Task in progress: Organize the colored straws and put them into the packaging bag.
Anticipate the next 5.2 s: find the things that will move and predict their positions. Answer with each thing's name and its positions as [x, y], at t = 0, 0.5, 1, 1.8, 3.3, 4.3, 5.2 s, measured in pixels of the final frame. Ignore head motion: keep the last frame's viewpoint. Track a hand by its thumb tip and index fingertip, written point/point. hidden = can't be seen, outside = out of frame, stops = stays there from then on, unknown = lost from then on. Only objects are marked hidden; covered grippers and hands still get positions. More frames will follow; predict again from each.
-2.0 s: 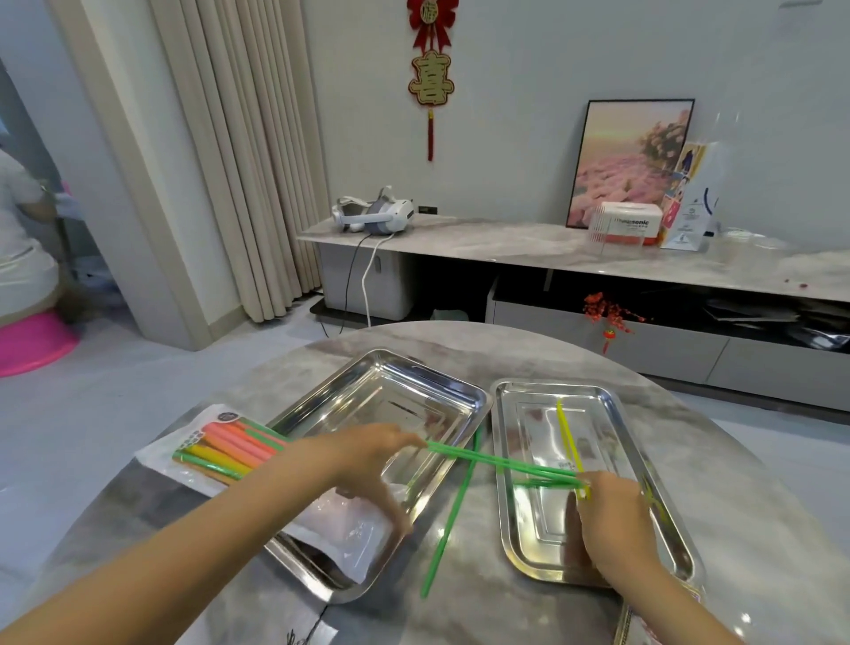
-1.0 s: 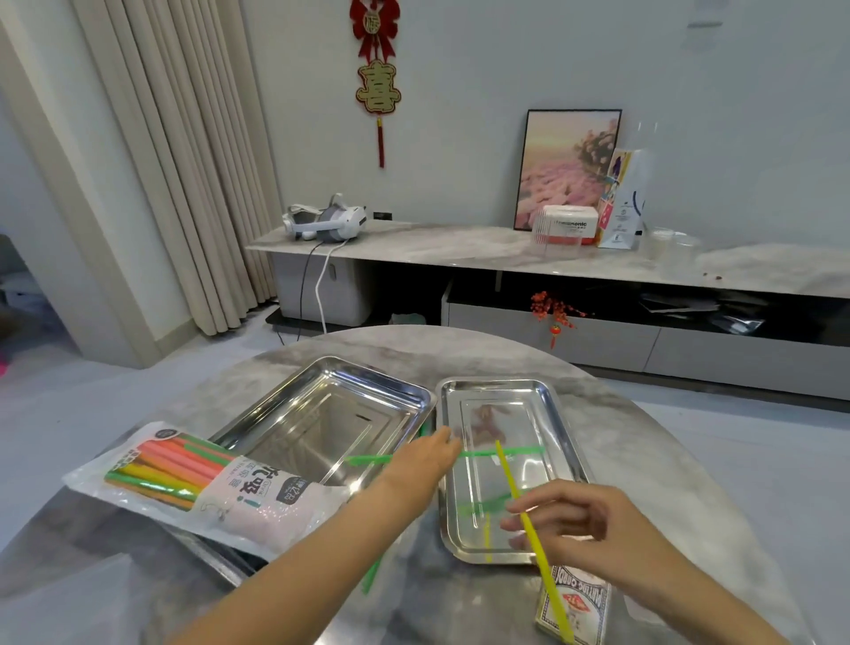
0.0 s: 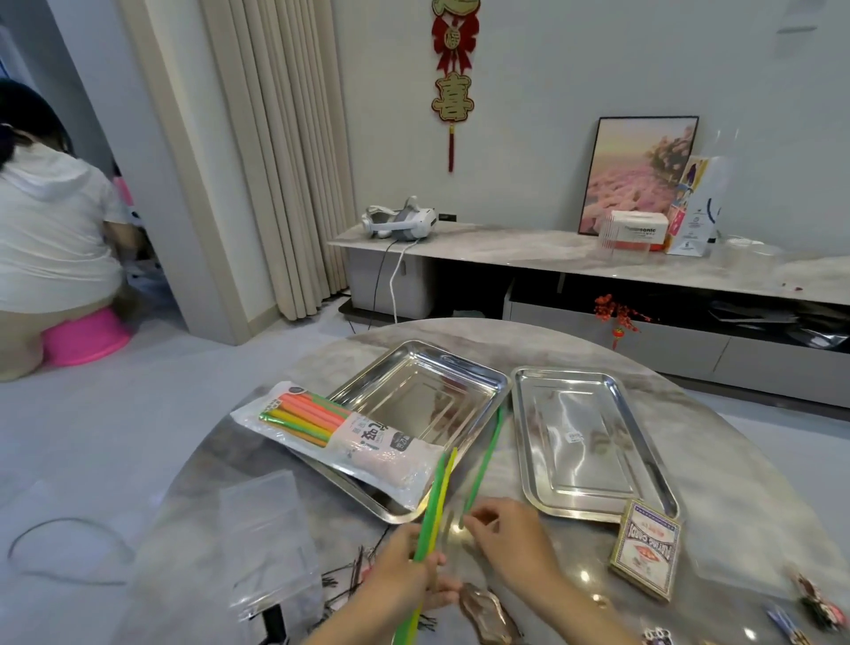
plastic bag of colored straws: [343, 438] [343, 438] [343, 438] [343, 438] [343, 438] [332, 435] [395, 418]
bunch of green straws: [424, 548] [395, 524] [413, 548] [490, 479] [545, 548] [585, 507] [646, 435]
yellow straw: [433, 539] [405, 510] [421, 547] [505, 479] [551, 551] [592, 513] [646, 441]
single green straw: [483, 465] [478, 461] [495, 508] [523, 465] hidden hidden hidden
left hand: [437, 555]/[437, 539] [413, 511]/[420, 506] [442, 527]/[440, 522] [498, 522]/[512, 507] [505, 559]/[494, 492] [384, 488]/[448, 441] [454, 454]/[458, 385]
right hand: [464, 517]/[464, 532] [467, 489]/[478, 493] [477, 571]/[502, 580] [502, 521]/[517, 450] [543, 489]/[536, 489] [583, 468]/[589, 476] [683, 425]/[662, 412]

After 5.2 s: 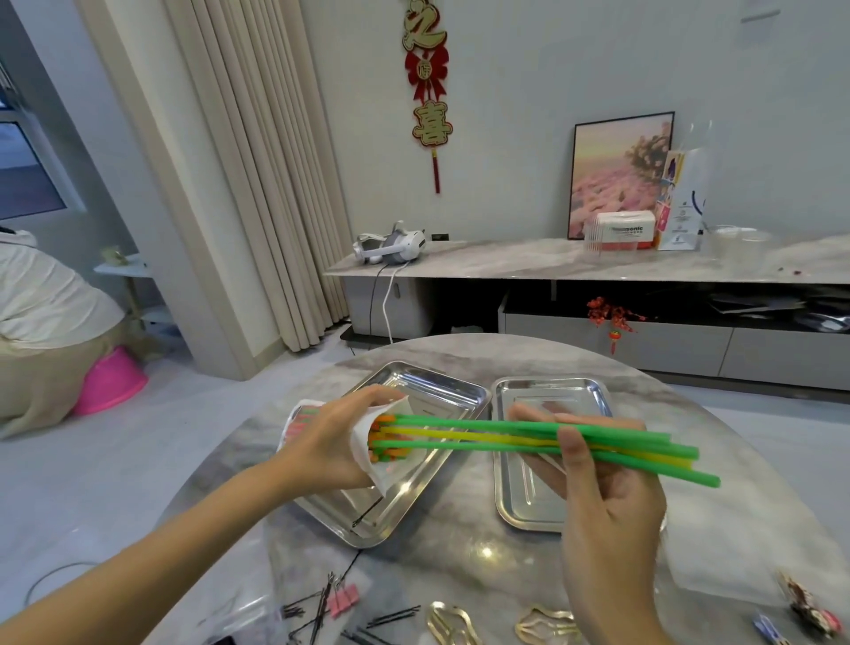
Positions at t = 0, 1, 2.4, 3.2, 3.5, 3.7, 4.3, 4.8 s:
plastic bag of colored straws: [345, 439] [369, 454] [370, 496] outside outside outside outside outside
bunch of green straws: [538, 438] [613, 415] [465, 455] [313, 424] [342, 486] [359, 480] [398, 538] [409, 532]
yellow straw: [538, 443] [606, 416] [489, 461] [297, 425] [331, 507] [350, 484] hidden hidden
left hand: [404, 471]/[406, 401] [419, 480]/[430, 389] [453, 492]/[413, 402] [448, 550]/[276, 373] [476, 599]/[298, 415] [492, 595]/[340, 398] [500, 616]/[434, 485] [507, 615]/[404, 448]
right hand: [573, 424]/[551, 413] [654, 390]/[638, 389] [451, 563]/[561, 382] [415, 506]/[399, 365] [333, 493]/[283, 356] [360, 464]/[319, 348] [463, 592]/[436, 547] [447, 624]/[432, 517]

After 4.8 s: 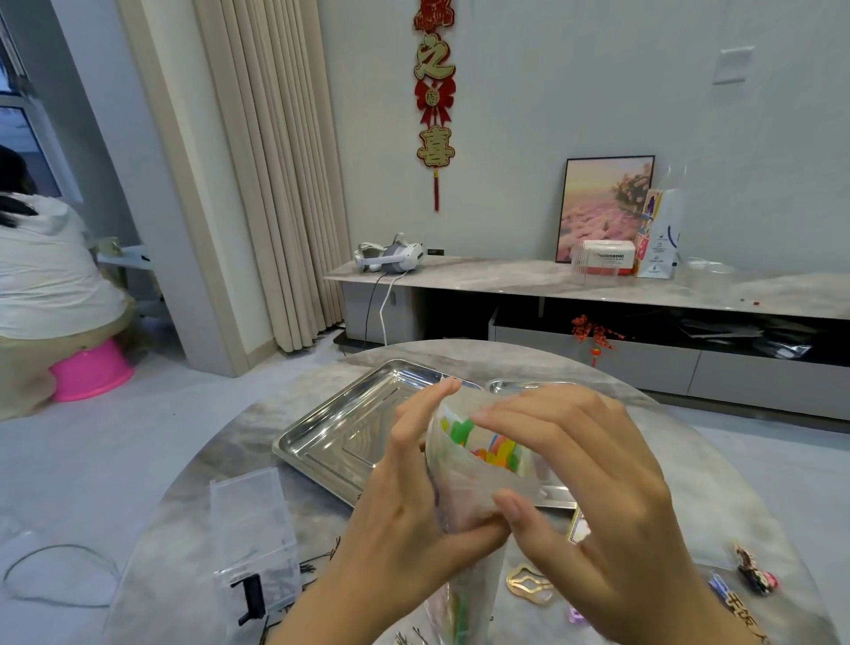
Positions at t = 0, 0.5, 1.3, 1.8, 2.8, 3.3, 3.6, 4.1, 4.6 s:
plastic bag of colored straws: [471, 519] [464, 511] [434, 525] [427, 543] [432, 497] [452, 505] [452, 475] [450, 495] [421, 508]
left hand: [522, 511]/[455, 375] [502, 497]/[484, 369] [459, 439]/[446, 418] [454, 441]/[451, 450] [422, 402]/[405, 427] [463, 390]/[460, 405] [441, 382]/[440, 398] [480, 408]/[471, 407] [454, 376]/[452, 376]
right hand: [503, 460]/[479, 419] [454, 452]/[460, 461] [469, 462]/[454, 421] [459, 471]/[454, 469] [478, 411]/[471, 408] [475, 396]/[479, 404] [469, 410]/[484, 416] [491, 407]/[492, 409] [499, 407]/[511, 409]

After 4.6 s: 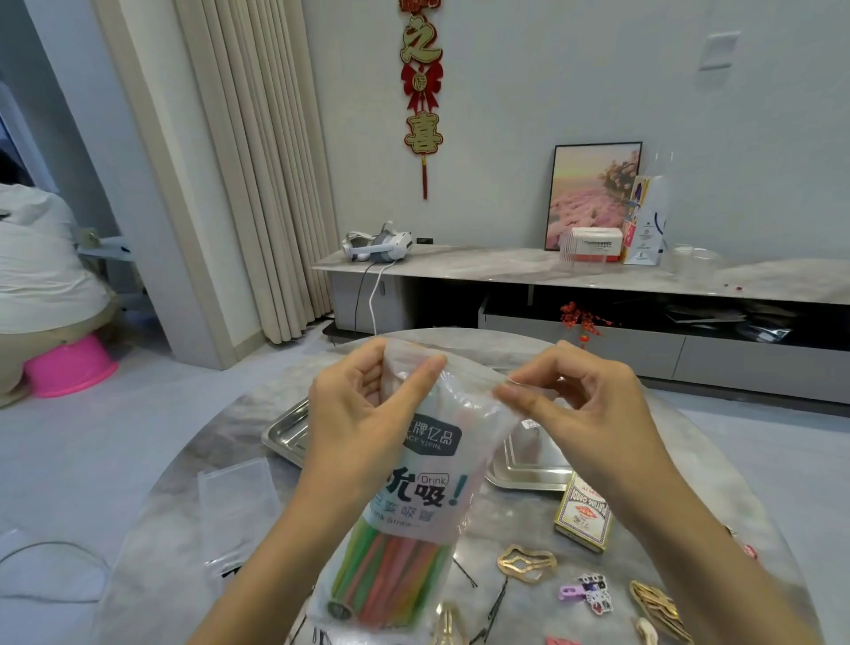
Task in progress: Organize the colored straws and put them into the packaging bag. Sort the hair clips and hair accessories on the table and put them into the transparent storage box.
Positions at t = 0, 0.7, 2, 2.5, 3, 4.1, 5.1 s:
plastic bag of colored straws: [412, 492] [450, 557] [406, 463] hidden hidden [365, 403] [365, 403]
left hand: [444, 360]/[441, 361] [480, 424]/[479, 426] [465, 444]/[425, 370] unknown
right hand: [489, 390]/[501, 392] [474, 428]/[493, 452] [546, 429]/[554, 379] unknown

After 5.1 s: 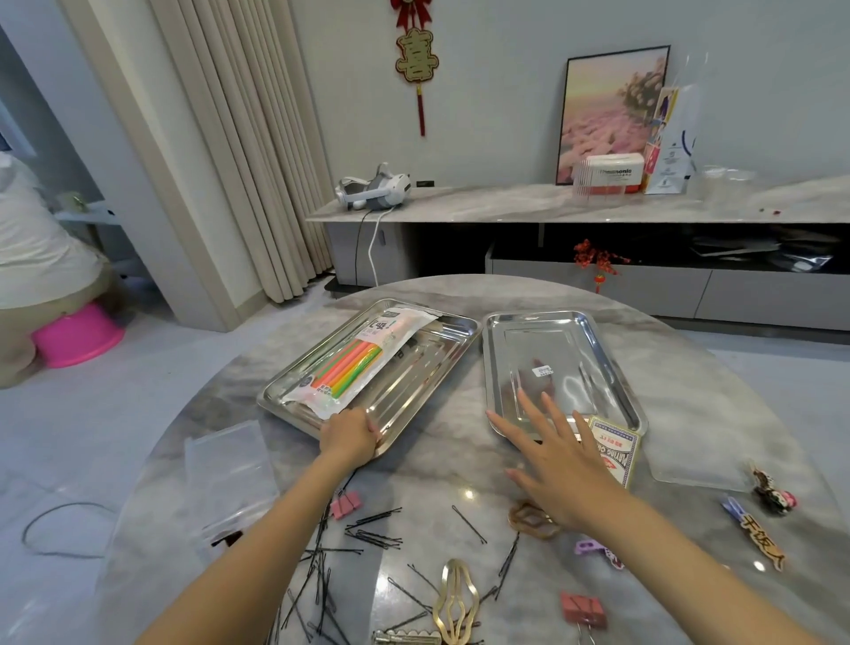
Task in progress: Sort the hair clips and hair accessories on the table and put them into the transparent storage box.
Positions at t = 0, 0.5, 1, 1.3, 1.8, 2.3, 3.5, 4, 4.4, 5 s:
clear storage box with black latch: [232, 485] [232, 485] [232, 485] [232, 485] [232, 485] [232, 485] [232, 485] [251, 490] [257, 495] [270, 492]
pink binder clip: [344, 505] [344, 505] [344, 505] [344, 506] [345, 507] hidden [462, 485] stops
left hand: [368, 430]/[372, 433] [370, 424]/[358, 420] [361, 418]/[368, 421] [391, 477]/[394, 484] [402, 534]/[381, 533] [341, 529]/[358, 478] [306, 428]/[298, 403] [205, 497]/[161, 493] [220, 506]/[221, 495] [209, 534]/[225, 520]
right hand: [502, 459]/[490, 401] [497, 469]/[482, 411] [493, 493]/[470, 437] [465, 528]/[441, 474] [439, 623]/[422, 541] [449, 573]/[429, 505] [448, 536]/[427, 493] [443, 582]/[420, 507] [437, 560]/[418, 504] [440, 568]/[418, 507]

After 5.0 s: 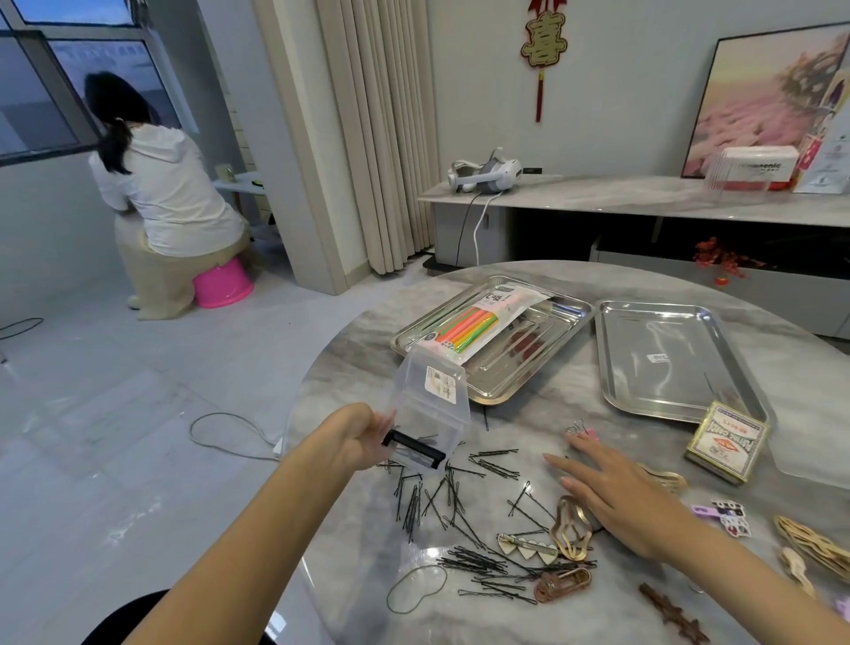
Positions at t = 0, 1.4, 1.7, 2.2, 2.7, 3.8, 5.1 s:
clear storage box with black latch: [428, 406] [353, 370] [355, 370] [360, 376] [360, 376] [360, 376] [391, 364]
large gold hair clip: [572, 528] [572, 528] [572, 528] [572, 528] [574, 537] [419, 367] hidden
hair clip with white triangles: [527, 548] [527, 548] [527, 548] [527, 548] [546, 556] [413, 360] hidden
left hand: [380, 428]/[398, 418] [352, 396]/[364, 374] [352, 403]/[362, 376] [550, 532]/[538, 492] [548, 577]/[537, 517] [432, 360]/[428, 349] [373, 388]/[390, 376]
right hand: [576, 482]/[540, 446] [556, 481]/[522, 448] [547, 494]/[517, 442] [566, 473]/[543, 440] [574, 527]/[560, 502] [548, 525]/[537, 497] [553, 494]/[530, 440]

